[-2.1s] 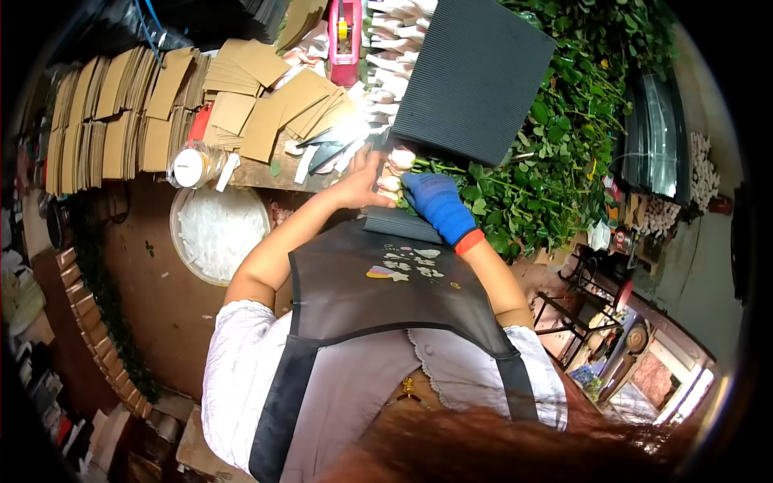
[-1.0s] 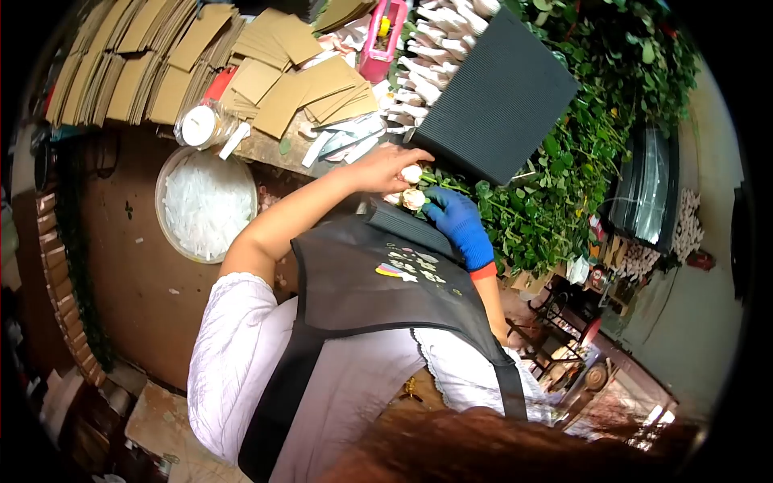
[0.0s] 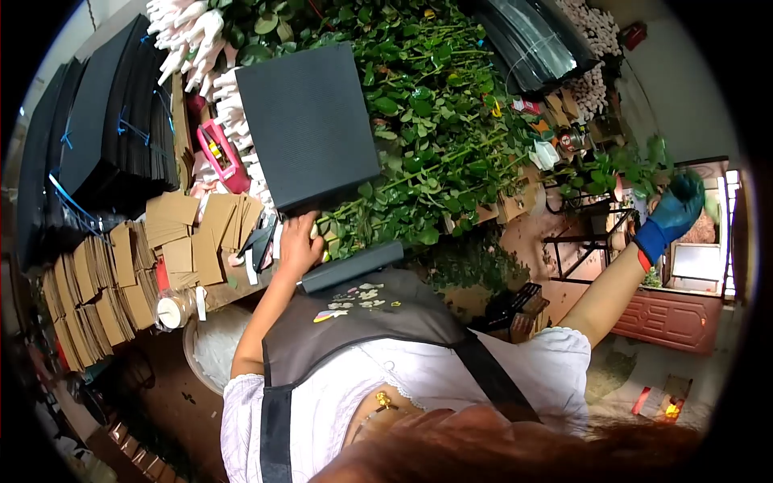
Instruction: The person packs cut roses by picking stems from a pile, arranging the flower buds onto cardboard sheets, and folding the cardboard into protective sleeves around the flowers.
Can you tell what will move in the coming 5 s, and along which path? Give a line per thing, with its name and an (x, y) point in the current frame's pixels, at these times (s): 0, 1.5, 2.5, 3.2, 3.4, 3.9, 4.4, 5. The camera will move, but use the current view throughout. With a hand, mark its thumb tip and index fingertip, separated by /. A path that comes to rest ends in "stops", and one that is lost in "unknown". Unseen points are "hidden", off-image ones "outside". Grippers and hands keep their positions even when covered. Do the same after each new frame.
pale pink rose with leafy stem: hidden hidden (382, 176) (387, 188) (389, 186) (370, 195) (376, 202) (379, 197)
white foam bud net: hidden hidden (277, 209) (228, 354) hidden hidden hidden hidden
left hand: (316, 236)/(316, 212) (315, 234)/(313, 214) (279, 232)/(270, 204) (246, 346)/(242, 350) (255, 332)/(248, 338) (316, 223)/(291, 212) (317, 229)/(302, 220) (316, 227)/(301, 221)
right hand: (694, 187)/(692, 173) (408, 77)/(410, 63) (458, 159)/(447, 148) (449, 174)/(433, 160) (439, 178)/(427, 163) (360, 227)/(348, 214) (330, 223)/(319, 211) (321, 221)/(311, 210)

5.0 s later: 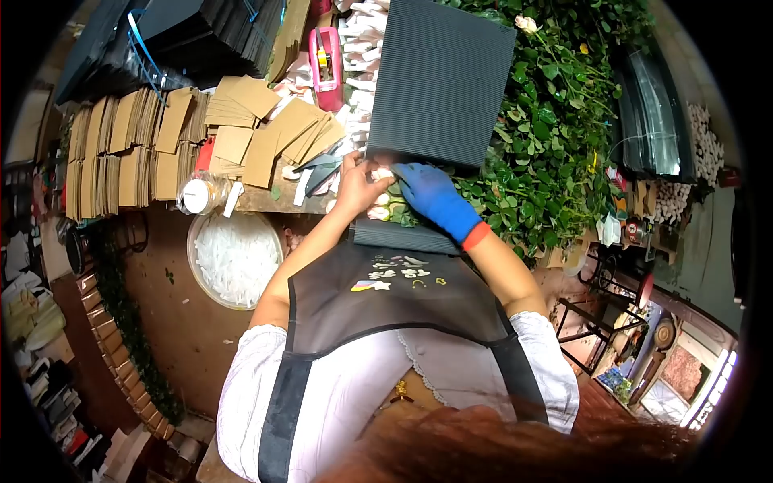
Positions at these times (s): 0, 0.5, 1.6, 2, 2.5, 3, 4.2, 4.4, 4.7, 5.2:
black corrugated sheet: (437, 99) (423, 194) (429, 169) (430, 173) (435, 175) (424, 169) (426, 182) stops
brown cardboard card: (260, 157) (260, 157) (260, 157) (255, 163) (399, 191) stops
large bunch of netted roses: hidden hidden hidden hidden hidden hidden (513, 62) (513, 62) (508, 64) (534, 14)
left hand: (390, 183)/(377, 168) (385, 178)/(373, 162) (406, 198)/(424, 178) (407, 200)/(425, 179) (400, 206)/(410, 181) (390, 202)/(388, 197) (395, 200)/(398, 195) stops
right hand: (401, 180)/(395, 164) (501, 203)/(484, 203) (335, 220)/(323, 195) (264, 162)/(256, 159) (408, 194)/(408, 197) (413, 196)/(419, 193) (507, 75)/(506, 43) (511, 65)/(506, 37) (514, 74)/(506, 55) (591, 56)/(596, 26)

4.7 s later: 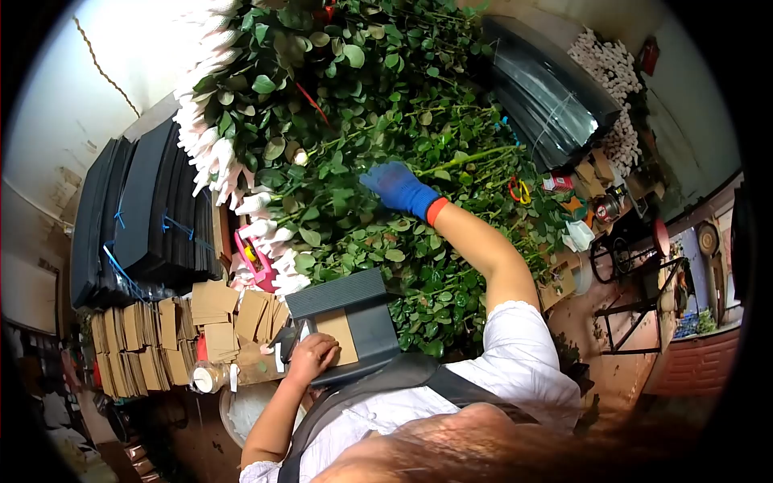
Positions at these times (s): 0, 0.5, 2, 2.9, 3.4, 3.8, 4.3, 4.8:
large bunch of netted roses: (374, 184) (339, 143) (361, 169) (375, 173) (375, 173) hidden hidden hidden
rose with white netted bud: hidden hidden hidden hidden hidden (301, 232) (385, 347) (346, 364)
left hand: (335, 348)/(335, 345) (334, 348)/(333, 343) (333, 347)/(332, 344) (334, 348)/(333, 344) (333, 352)/(331, 346) (334, 356)/(331, 343) (337, 366)/(335, 350) (336, 367)/(335, 355)
right hand: (381, 190)/(365, 179) (388, 143)/(373, 112) (376, 148)/(365, 138) (350, 242)/(350, 225) (387, 194)/(379, 181) (400, 216)/(384, 202) (446, 328)/(442, 319) (393, 191)/(388, 181)

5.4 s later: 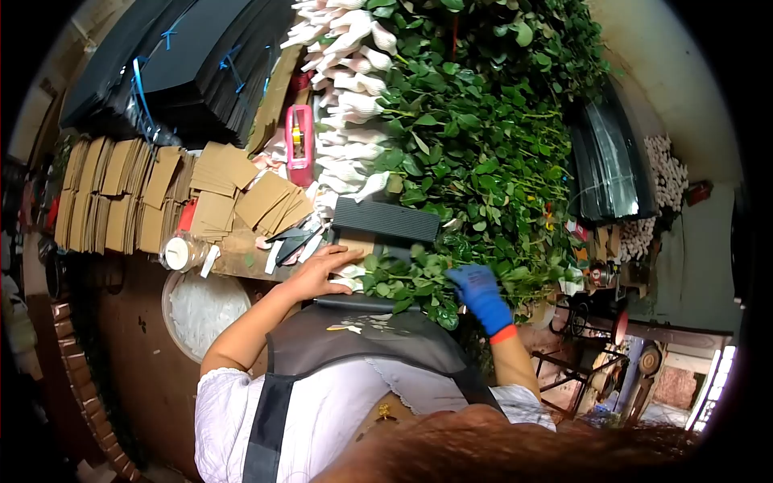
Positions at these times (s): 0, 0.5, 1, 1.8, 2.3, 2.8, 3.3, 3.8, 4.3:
rose with white netted bud: hidden (452, 119) (430, 151) (376, 269) (411, 225) (492, 265) (500, 246) (369, 314) (427, 272)
left hand: (348, 291)/(360, 253) (350, 280)/(355, 271) (352, 278)/(352, 270) (347, 276)/(349, 265) (348, 276)/(347, 268) (350, 276)/(351, 267) (350, 277)/(350, 269) (351, 277)/(356, 261) (351, 278)/(357, 252)
right hand: (456, 287)/(448, 275) (459, 132)/(466, 122) (470, 165)/(459, 142) (400, 264)/(387, 255) (415, 236)/(401, 221) (492, 273)/(489, 272) (496, 262)/(494, 256) (403, 307)/(383, 301) (435, 277)/(433, 265)

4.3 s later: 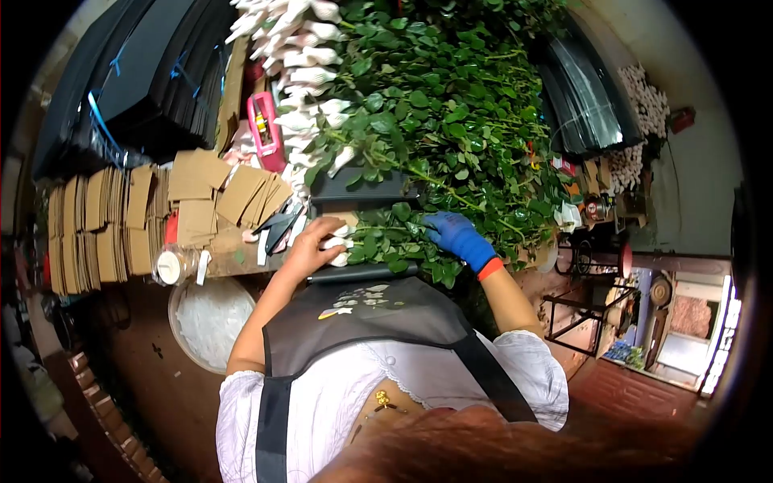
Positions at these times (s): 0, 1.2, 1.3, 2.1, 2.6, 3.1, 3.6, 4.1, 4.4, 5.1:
rose with white netted bud: hidden hidden hidden (451, 35) (437, 26) stops
rose with white netted bud: hidden hidden hidden hidden (435, 95) (473, 104) (408, 103) (430, 191) (419, 221) (412, 217)
left hand: (341, 250)/(342, 223) (342, 239)/(343, 227) (344, 236)/(343, 228) (346, 236)/(342, 227) (344, 236)/(341, 228) (345, 235)/(342, 225) (343, 235)/(340, 226) (343, 236)/(338, 213) (346, 234)/(336, 203) (346, 234)/(346, 212)
right hand: (427, 233)/(422, 222) (426, 110)/(421, 96) (435, 111)/(430, 98) (475, 50)/(471, 30) (480, 107)/(473, 78) (504, 121)/(501, 99) (457, 106)/(444, 78) (475, 203)/(461, 182) (447, 222)/(437, 212) (480, 149)/(470, 128)

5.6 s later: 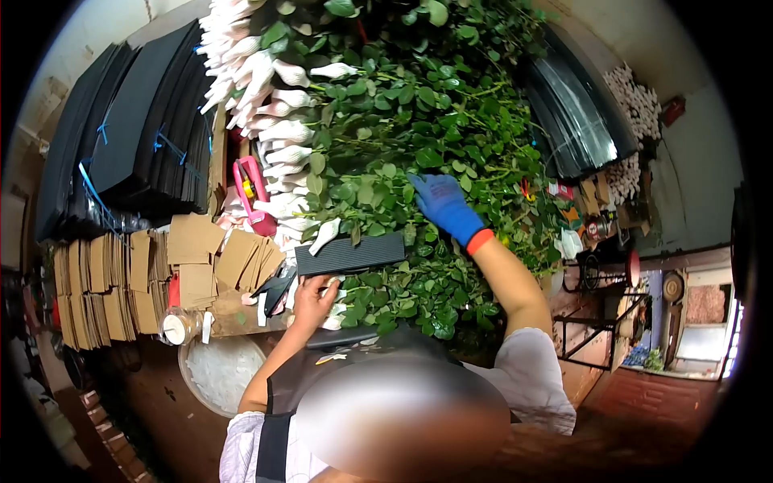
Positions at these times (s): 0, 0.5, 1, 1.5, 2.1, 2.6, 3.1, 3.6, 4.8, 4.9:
small bunch of netted roses: (399, 193) (390, 122) (383, 122) (392, 149) (415, 41) (364, 120) (371, 177) stops
rose with white netted bud: hidden hidden hidden hidden hidden hidden (344, 244) (391, 280) (397, 267) (398, 269)
left hand: (336, 284)/(333, 278) (336, 285)/(333, 277) (337, 284)/(334, 276) (337, 284)/(334, 276) (335, 283)/(332, 276) (336, 283)/(331, 276) (336, 283)/(330, 274) (336, 285)/(331, 281) (320, 282)/(316, 285) (303, 287)/(303, 291)
right hand: (420, 195)/(412, 177) (402, 132)/(404, 116) (414, 139)/(401, 111) (408, 157)/(410, 143) (442, 103)/(440, 78) (413, 120)/(416, 101) (402, 217)/(382, 212) (436, 282)/(423, 269) (351, 276)/(360, 269) (352, 276)/(361, 269)

